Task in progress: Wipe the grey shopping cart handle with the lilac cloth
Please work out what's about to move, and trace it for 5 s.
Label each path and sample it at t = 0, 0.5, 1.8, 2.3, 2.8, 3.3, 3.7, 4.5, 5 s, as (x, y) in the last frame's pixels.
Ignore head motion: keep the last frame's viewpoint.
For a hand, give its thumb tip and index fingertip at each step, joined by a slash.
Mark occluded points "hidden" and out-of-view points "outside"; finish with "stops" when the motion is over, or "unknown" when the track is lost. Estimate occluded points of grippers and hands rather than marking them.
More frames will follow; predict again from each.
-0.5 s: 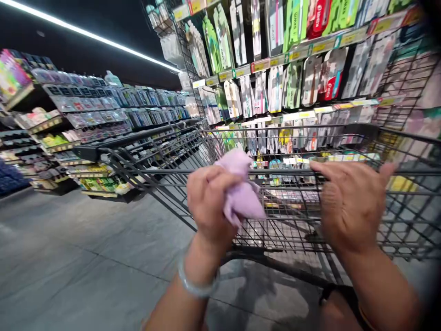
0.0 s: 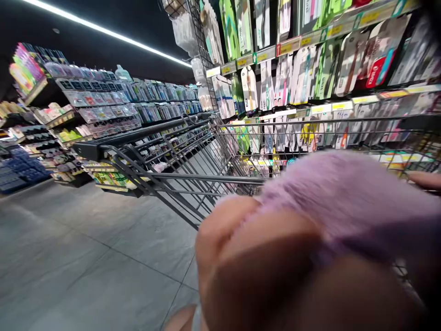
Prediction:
lilac cloth: (277, 193) (249, 180) (237, 225) (253, 237) (245, 222) (289, 255) (256, 232) (256, 240) (247, 234)
grey wire shopping cart: (307, 203) (282, 195) (292, 222) (289, 215) (287, 213) (280, 218) (299, 213) (289, 198) (298, 200)

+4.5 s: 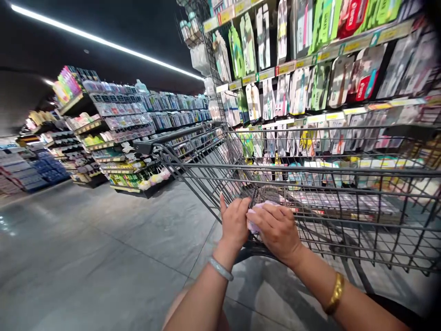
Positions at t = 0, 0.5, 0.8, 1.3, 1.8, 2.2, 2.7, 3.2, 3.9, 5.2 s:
lilac cloth: (256, 218) (248, 209) (263, 232) (275, 240) (288, 232) (309, 234) (335, 219) (365, 222) (368, 252) (406, 231)
grey wire shopping cart: (283, 188) (290, 190) (294, 191) (279, 189) (284, 184) (276, 185) (271, 183) (278, 185) (279, 190) (274, 191)
right hand: (257, 221)/(248, 215) (254, 216)/(246, 208) (263, 229)/(260, 226) (274, 239)/(272, 235) (295, 238)/(288, 233) (312, 239)/(304, 235) (342, 229)/(329, 219) (375, 237)/(355, 221) (394, 263)/(367, 243) (427, 232)/(433, 211)

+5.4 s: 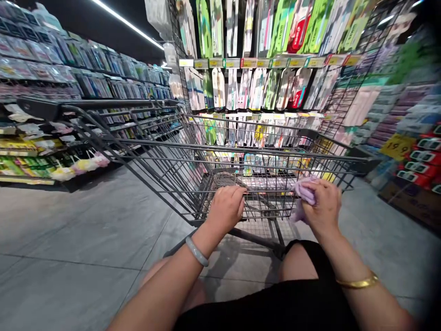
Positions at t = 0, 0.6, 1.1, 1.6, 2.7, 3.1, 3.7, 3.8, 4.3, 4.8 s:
lilac cloth: (304, 196) (332, 197) (314, 198) (285, 199) (254, 199) (258, 180) (249, 192) (244, 203) (238, 196) (229, 196)
grey wire shopping cart: (231, 170) (228, 176) (223, 178) (222, 175) (208, 174) (205, 172) (205, 171) (206, 171) (204, 179) (200, 175)
left hand: (243, 199)/(246, 192) (241, 202)/(240, 196) (231, 198)/(226, 200) (228, 198)/(226, 191) (227, 201)/(234, 193) (222, 198)/(231, 192) (220, 198)/(228, 191) (219, 199)/(227, 191) (218, 198)/(225, 194) (213, 195)/(220, 191)
right hand: (304, 196)/(305, 184) (330, 200)/(331, 187) (315, 195)/(322, 184) (292, 207)/(284, 199) (258, 214)/(246, 211) (257, 199)/(248, 195) (247, 204)/(241, 203) (247, 216)/(241, 216) (238, 212)/(234, 211) (235, 210)/(224, 206)

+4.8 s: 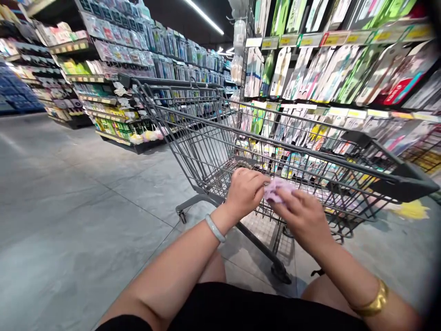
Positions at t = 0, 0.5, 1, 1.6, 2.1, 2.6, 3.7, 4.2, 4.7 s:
lilac cloth: (278, 190) (307, 157) (353, 176) (388, 184) (391, 183) (356, 156) (368, 151) (348, 176) (342, 175)
grey wire shopping cart: (252, 161) (240, 163) (259, 152) (253, 157) (253, 161) (258, 158) hidden hidden (310, 160)
left hand: (261, 185)/(269, 183) (263, 182)/(273, 166) (303, 154)/(306, 129) (340, 153)/(303, 159) (311, 141)/(291, 157) (359, 175)/(314, 182) unknown
right hand: (281, 207)/(271, 199) (309, 157)/(304, 136) (329, 162)/(333, 159) (391, 155)/(374, 153) (410, 177)/(375, 170) (362, 146)/(351, 150) (381, 138)/(371, 139) (369, 164)/(352, 163) (359, 171)/(345, 167)

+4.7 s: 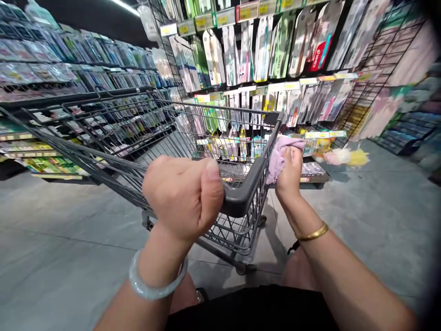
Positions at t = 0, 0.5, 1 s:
lilac cloth: (280, 155) (282, 156) (290, 157)
grey wire shopping cart: (193, 170) (182, 170) (167, 171)

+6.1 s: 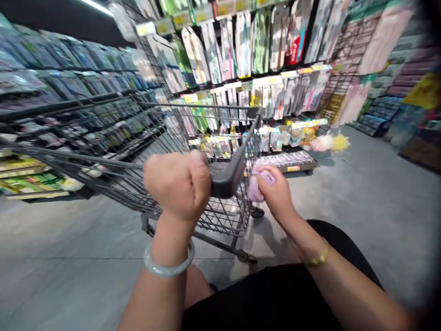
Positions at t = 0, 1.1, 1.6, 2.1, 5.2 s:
lilac cloth: (259, 181) (223, 161) (222, 160) (225, 161) (142, 188)
grey wire shopping cart: (186, 165) (135, 177) (122, 178) (121, 185) hidden
left hand: (200, 159)/(206, 173) (198, 160)/(199, 180) (183, 165)/(191, 181) (168, 167)/(179, 184) unknown
right hand: (258, 177)/(257, 174) (223, 143)/(211, 137) (232, 164)/(220, 166) (226, 156)/(216, 154) (132, 189)/(128, 189)

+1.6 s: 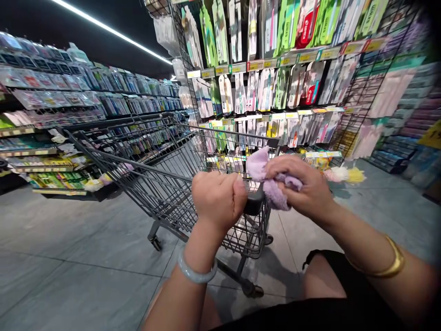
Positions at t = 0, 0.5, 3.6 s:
lilac cloth: (270, 179) (267, 181) (189, 195)
left hand: (241, 180)/(238, 193) (230, 180)/(229, 195) unknown
right hand: (277, 184)/(271, 184) (268, 176)/(261, 174) (182, 194)/(178, 194)

